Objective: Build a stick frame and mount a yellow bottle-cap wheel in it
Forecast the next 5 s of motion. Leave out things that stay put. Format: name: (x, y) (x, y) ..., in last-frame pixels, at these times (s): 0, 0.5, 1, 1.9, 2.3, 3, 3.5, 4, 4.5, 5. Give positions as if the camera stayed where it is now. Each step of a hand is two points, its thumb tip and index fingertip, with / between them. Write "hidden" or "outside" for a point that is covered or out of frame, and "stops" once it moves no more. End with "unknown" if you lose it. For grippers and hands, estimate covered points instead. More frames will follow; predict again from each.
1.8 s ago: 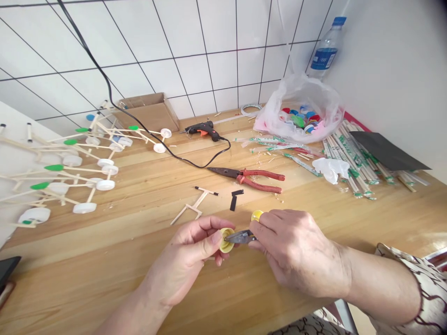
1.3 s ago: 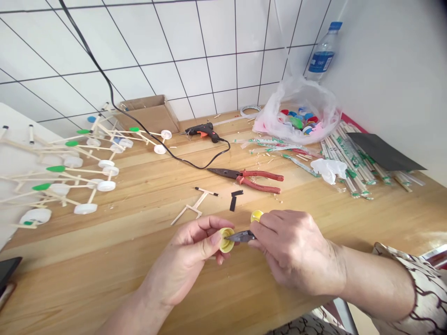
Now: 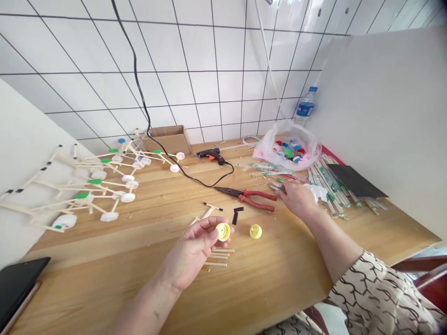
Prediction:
yellow bottle cap: (223, 232) (215, 224) (212, 221) (201, 215) (204, 215) (208, 221) (208, 221) (208, 221) (212, 228) (209, 233)
yellow bottle cap with short stick axle: (256, 231) (256, 231) (256, 231) (218, 215) (219, 215) (221, 223) (222, 223) (221, 224) (225, 230) (229, 232)
left hand: (224, 231)/(227, 222) (217, 223)/(219, 215) (213, 218)/(217, 212) (200, 214)/(204, 206) (202, 215)/(206, 207) (211, 223)/(212, 212) (210, 225)/(210, 213) (210, 225)/(210, 214) (217, 234)/(212, 219) (216, 238)/(213, 221)
right hand: (279, 190)/(282, 191) (268, 204)/(267, 198) (253, 230)/(247, 224) (224, 215)/(219, 219) (224, 212)/(220, 217) (227, 220)/(224, 225) (228, 221)/(224, 226) (228, 221)/(223, 227) (227, 225)/(226, 238) (231, 230)/(222, 237)

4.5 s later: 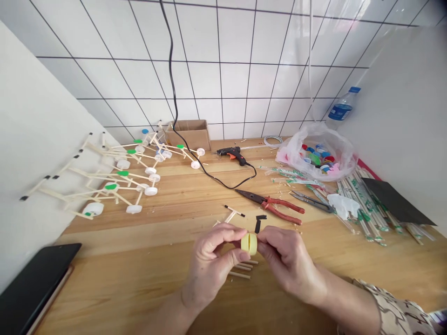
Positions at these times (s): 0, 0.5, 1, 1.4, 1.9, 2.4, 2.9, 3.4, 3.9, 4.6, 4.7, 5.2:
yellow bottle cap: (246, 244) (247, 252) (243, 245) (242, 238) (242, 238) (242, 240) (242, 241) (242, 239) (243, 242) (245, 252) (244, 252) (246, 261)
yellow bottle cap with short stick axle: (254, 244) (255, 250) (255, 241) (252, 240) (250, 240) (251, 241) (251, 241) (252, 241) (251, 243) (256, 251) (255, 249) (267, 253)
left hand: (250, 251)/(247, 235) (253, 258)/(253, 241) (248, 253)/(253, 235) (245, 243)/(247, 226) (245, 241)/(247, 228) (247, 246)/(246, 229) (249, 248)/(245, 231) (246, 244)/(245, 228) (249, 250)/(244, 233) (254, 261)/(254, 244) (255, 263)/(253, 243) (255, 268)/(254, 256)
right hand: (260, 242)/(258, 256) (266, 249)/(258, 257) (264, 243)/(260, 249) (263, 243)/(258, 247) (262, 244)/(258, 250) (262, 243)/(258, 250) (262, 243)/(259, 251) (262, 243)/(260, 251) (262, 245)/(257, 253) (261, 248)/(257, 261) (264, 248)/(256, 258) (264, 251)/(262, 261)

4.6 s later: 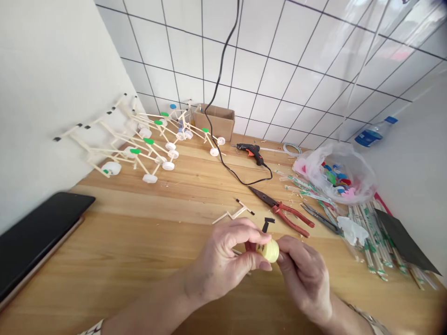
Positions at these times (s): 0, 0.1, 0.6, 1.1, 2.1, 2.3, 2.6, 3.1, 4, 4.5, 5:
yellow bottle cap: (265, 249) (265, 249) (265, 258) (266, 261) (261, 254) (261, 255) (261, 252) stops
yellow bottle cap with short stick axle: (274, 251) (271, 250) (273, 257) (270, 259) (261, 252) (261, 253) (261, 250) (264, 251) (268, 252) (262, 247) (265, 251)
left hand: (273, 260)/(277, 244) (275, 263)/(276, 243) (275, 268)/(276, 255) (276, 269)/(274, 262) (267, 259)/(271, 261) (266, 258)/(271, 261) (264, 257)/(271, 248) (263, 258)/(271, 243) (264, 259)/(272, 250) (261, 255)/(269, 244) (260, 257)/(273, 246)
right hand: (277, 250)/(272, 261) (280, 251)/(273, 258) (277, 253)/(271, 262) (276, 255)/(272, 263) (265, 248)/(269, 261) (265, 254)/(269, 262) (268, 254)/(263, 257) (268, 252)/(266, 268) (269, 256)/(267, 272) (270, 251)/(260, 256) (266, 256)/(255, 257)

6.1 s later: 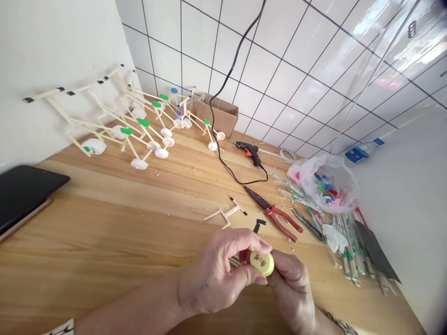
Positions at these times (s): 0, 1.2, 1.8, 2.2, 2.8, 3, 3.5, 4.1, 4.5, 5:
yellow bottle cap: (260, 262) (254, 230) (257, 233) (252, 224) (252, 224) (254, 225) (252, 224) (253, 226) (258, 232) (259, 238)
yellow bottle cap with short stick axle: (270, 266) (261, 240) (265, 242) (266, 243) (265, 247) stops
dark metal thread snips: (309, 224) (309, 224) (309, 224) (309, 224) (309, 224) (309, 224) (310, 224) (277, 251) (271, 248) (266, 246)
left hand: (262, 272)/(273, 258) (258, 227)/(258, 227) (263, 234)/(260, 227) (258, 224)/(257, 217) (256, 225)/(256, 217) (256, 225)/(258, 221) (255, 220)/(256, 222) (254, 222)/(256, 227) (261, 229)/(260, 232) (263, 236)/(261, 235)
right hand: (260, 266)/(256, 286) (263, 248)/(259, 266) (267, 250)/(270, 272) (271, 252)/(273, 264) (309, 231)/(301, 222) (315, 230)/(310, 218) (311, 230)/(306, 227) (270, 254)/(267, 264) (268, 257)/(262, 266) (265, 255)/(260, 259)

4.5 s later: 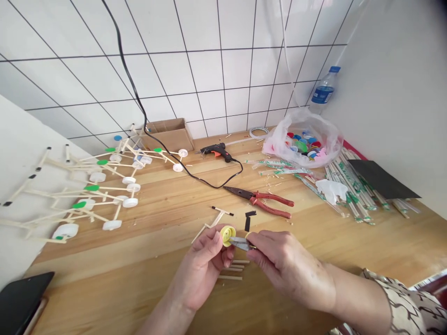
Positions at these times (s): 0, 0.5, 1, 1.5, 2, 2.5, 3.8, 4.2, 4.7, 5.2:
yellow bottle cap: (228, 235) (232, 240) (232, 242) (232, 251) (232, 248) (235, 264) (237, 272) (235, 265) (234, 294) (234, 282)
dark metal thread snips: (246, 244) (247, 242) (246, 246) (241, 262) (230, 260) hidden (245, 288) (252, 293) (260, 299) (259, 293)
left hand: (227, 233)/(233, 232) (232, 238)/(238, 234) (238, 247)/(232, 237) (239, 259)/(234, 240) (237, 256)/(239, 242) (245, 281)/(240, 262) (244, 292)/(248, 271) (244, 284)/(245, 252) (248, 316)/(252, 292) (247, 314)/(246, 282)
right hand: (251, 252)/(252, 262) (251, 250)/(252, 254) (248, 254)/(249, 261) (245, 263)/(269, 276) (255, 253)/(243, 250) (253, 268)/(264, 282) (254, 270)/(267, 296) (249, 265)/(265, 284) (257, 285)/(272, 315) (254, 275)/(268, 309)

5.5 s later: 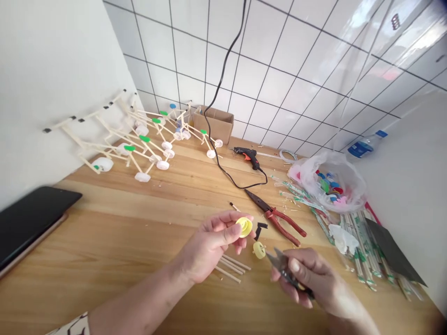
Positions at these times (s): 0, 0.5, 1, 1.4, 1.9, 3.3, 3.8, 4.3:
yellow bottle cap: (244, 226) (247, 231) (247, 229) (247, 230) (247, 229) (259, 249) (262, 263) (259, 265)
yellow bottle cap with short stick axle: (259, 249) (259, 249) (259, 249) (259, 249) (255, 255) (262, 256) (270, 266) (269, 268)
dark metal thread snips: (289, 274) (315, 219) (313, 239) stops
left hand: (248, 231)/(253, 223) (248, 230)/(257, 224) (251, 229)/(255, 223) (251, 231)/(254, 223) (248, 227)/(253, 221) (264, 254)/(260, 242) (270, 275)/(270, 257) (270, 281)/(266, 262)
right hand: (284, 260)/(271, 286) (312, 220)/(311, 224) (304, 224)/(299, 225) (269, 248)/(258, 250) (265, 266)/(259, 260) (273, 263)/(267, 281) (275, 269)/(269, 281) (267, 273)/(259, 278)

